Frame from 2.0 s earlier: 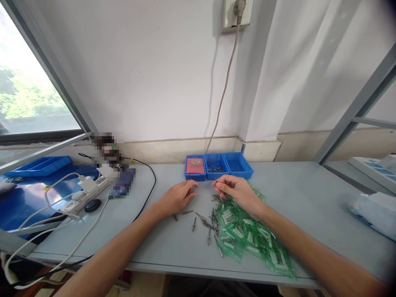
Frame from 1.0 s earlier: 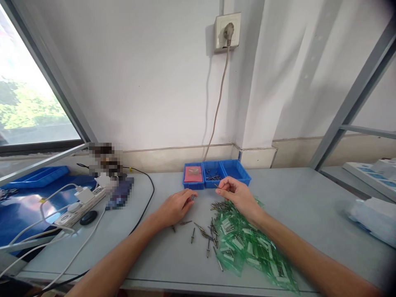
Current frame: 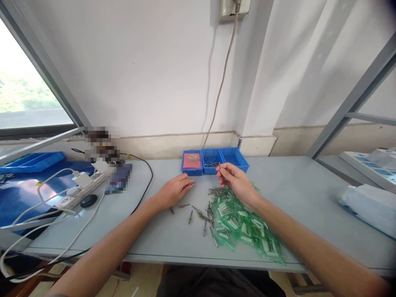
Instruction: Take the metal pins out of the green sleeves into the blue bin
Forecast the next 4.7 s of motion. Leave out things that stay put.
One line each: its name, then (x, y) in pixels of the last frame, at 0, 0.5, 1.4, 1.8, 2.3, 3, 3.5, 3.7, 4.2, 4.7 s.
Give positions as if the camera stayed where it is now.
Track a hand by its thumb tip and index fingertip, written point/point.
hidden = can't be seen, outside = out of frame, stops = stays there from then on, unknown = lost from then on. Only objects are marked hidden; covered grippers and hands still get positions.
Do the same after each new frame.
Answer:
metal pin: (219, 167) (219, 170) (217, 167) (218, 167) (216, 172) (218, 171) (214, 169) (213, 171) stops
left hand: (191, 186)/(196, 183) (191, 186)/(194, 187) (186, 186)/(193, 189) (186, 186)/(194, 188) (185, 183)/(194, 183) stops
right hand: (219, 167)/(218, 171) (216, 171)/(221, 173) (217, 169)/(216, 170) (219, 169)/(214, 171) (215, 173)/(217, 174) (217, 172)/(219, 173) (216, 172)/(214, 174) (215, 173)/(212, 176) (213, 174)/(210, 178) (213, 176)/(211, 178)

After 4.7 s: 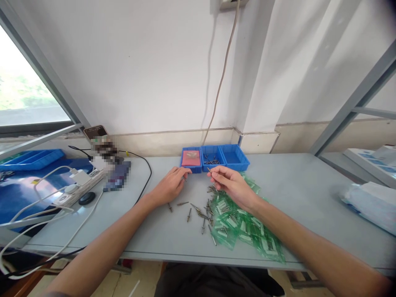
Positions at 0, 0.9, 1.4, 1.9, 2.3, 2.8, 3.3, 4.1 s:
metal pin: (209, 170) (209, 171) (209, 171) (210, 171) (208, 175) (209, 180) (212, 179) (211, 173)
left hand: (181, 181)/(192, 175) (183, 180)/(193, 178) (184, 180)/(192, 180) (190, 186)/(188, 182) stops
right hand: (212, 173)/(209, 175) (212, 173)/(210, 176) (212, 174)/(210, 176) (213, 174)/(211, 175) (211, 177)/(211, 178) (210, 181)/(212, 182) (209, 181)/(214, 180) (212, 173)/(211, 176)

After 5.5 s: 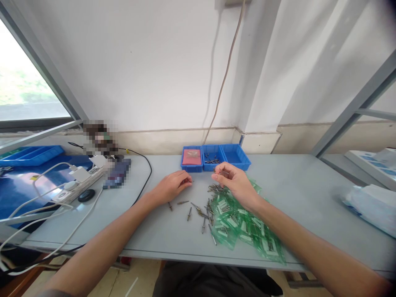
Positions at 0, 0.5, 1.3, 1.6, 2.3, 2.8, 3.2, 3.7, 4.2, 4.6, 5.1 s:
metal pin: (215, 172) (215, 170) (215, 166) (215, 168) (215, 168) (217, 167) (218, 164) (217, 171) (215, 173) (209, 176) (215, 168)
left hand: (190, 184)/(190, 183) (190, 184)/(190, 183) (188, 181)/(187, 181) (187, 181)/(188, 181) (188, 175)/(185, 179) (185, 173)/(182, 179) (186, 175)/(183, 178) (185, 178)/(185, 178) (185, 179)/(186, 178) (187, 178)/(186, 179) (187, 175)/(185, 180)
right hand: (212, 174)/(219, 176) (214, 172)/(218, 176) (217, 168)/(217, 174) (216, 170)/(218, 173) (217, 170)/(217, 174) (219, 166)/(219, 175) (219, 166)/(219, 171) (214, 172)/(220, 173) (212, 175)/(218, 176) (211, 177)/(211, 182) (217, 170)/(215, 177)

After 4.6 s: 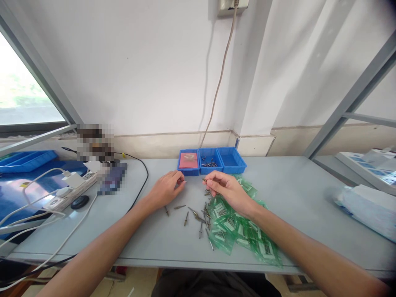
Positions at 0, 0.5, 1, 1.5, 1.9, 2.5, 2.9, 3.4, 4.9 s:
metal pin: (205, 180) (211, 172) (215, 169) (207, 178) (206, 182) (209, 174) stops
right hand: (207, 181)/(207, 185) (213, 173)/(211, 180) (214, 172)/(217, 178) (210, 181)/(211, 181) (210, 183)/(210, 186) (213, 174)/(212, 181) (213, 171)/(213, 177) (211, 173)/(214, 176) (210, 175)/(212, 177)

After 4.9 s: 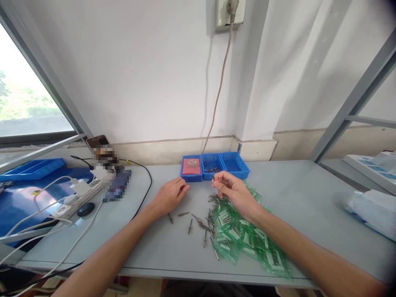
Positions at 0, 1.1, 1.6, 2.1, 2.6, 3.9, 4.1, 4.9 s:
metal pin: (213, 179) (213, 179) (216, 183) (215, 182) (216, 179) (213, 188) (212, 182) (212, 178)
right hand: (214, 181)/(216, 183) (214, 180)/(213, 185) (212, 183)/(216, 184) (213, 182)/(214, 183) (216, 177)/(216, 184) (210, 190)/(216, 189) (212, 185)/(213, 187) (214, 181)/(214, 185)

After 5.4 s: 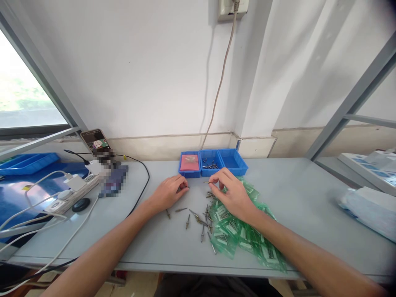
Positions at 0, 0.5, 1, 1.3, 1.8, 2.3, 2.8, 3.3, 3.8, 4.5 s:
metal pin: (209, 182) (212, 172) hidden hidden hidden hidden hidden hidden hidden hidden
metal pin: hidden hidden hidden hidden hidden hidden (209, 190) (212, 187) (214, 176) (215, 184)
right hand: (213, 184)/(211, 186) (214, 174)/(214, 177) (219, 171)/(217, 171) (218, 173)/(216, 172) (214, 189)/(215, 192) (215, 187)/(214, 189) (214, 189)/(213, 191) (215, 183)/(214, 187) (218, 176)/(217, 181) (219, 181)/(217, 185)

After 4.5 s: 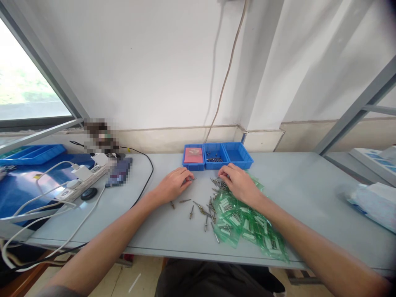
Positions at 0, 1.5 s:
metal pin: (219, 177) (215, 169)
right hand: (224, 174)/(221, 178) (220, 170)/(215, 171)

